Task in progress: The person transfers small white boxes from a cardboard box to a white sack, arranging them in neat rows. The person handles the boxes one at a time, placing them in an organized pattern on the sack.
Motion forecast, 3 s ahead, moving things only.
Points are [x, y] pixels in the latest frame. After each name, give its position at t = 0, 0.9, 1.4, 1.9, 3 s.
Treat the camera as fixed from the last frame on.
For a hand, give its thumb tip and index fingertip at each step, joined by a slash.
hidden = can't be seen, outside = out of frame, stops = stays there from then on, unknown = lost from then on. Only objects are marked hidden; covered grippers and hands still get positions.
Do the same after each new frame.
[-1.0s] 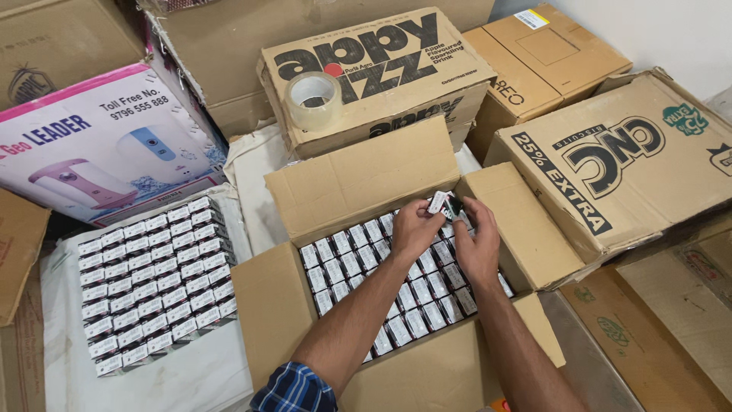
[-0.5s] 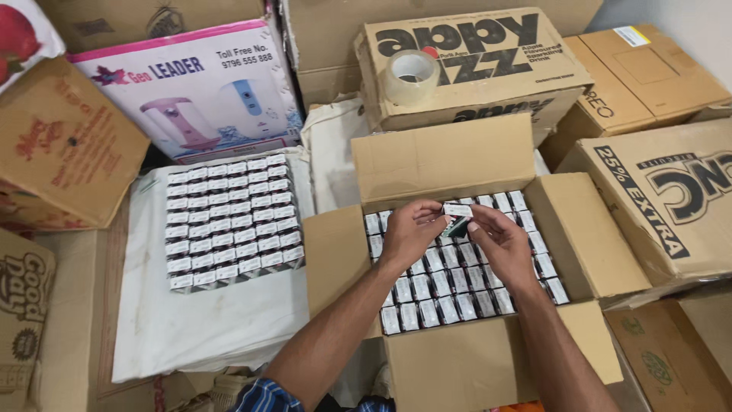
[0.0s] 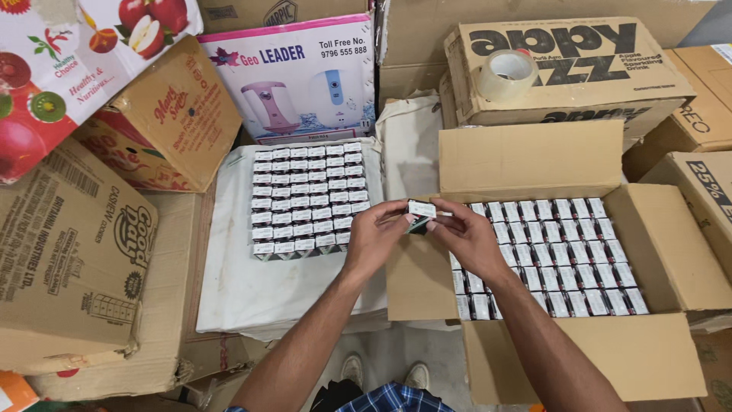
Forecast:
small white box: [421, 213] [365, 258] [365, 253] [367, 251] [371, 257]
left hand: [413, 218]/[409, 203] [359, 274]/[357, 258] [360, 267]/[358, 256] [360, 273]/[356, 254] [435, 243]/[437, 227]
right hand: [429, 228]/[433, 199] [378, 266]/[370, 249] [380, 263]/[373, 243] [374, 259]/[377, 241] [466, 243]/[463, 225]

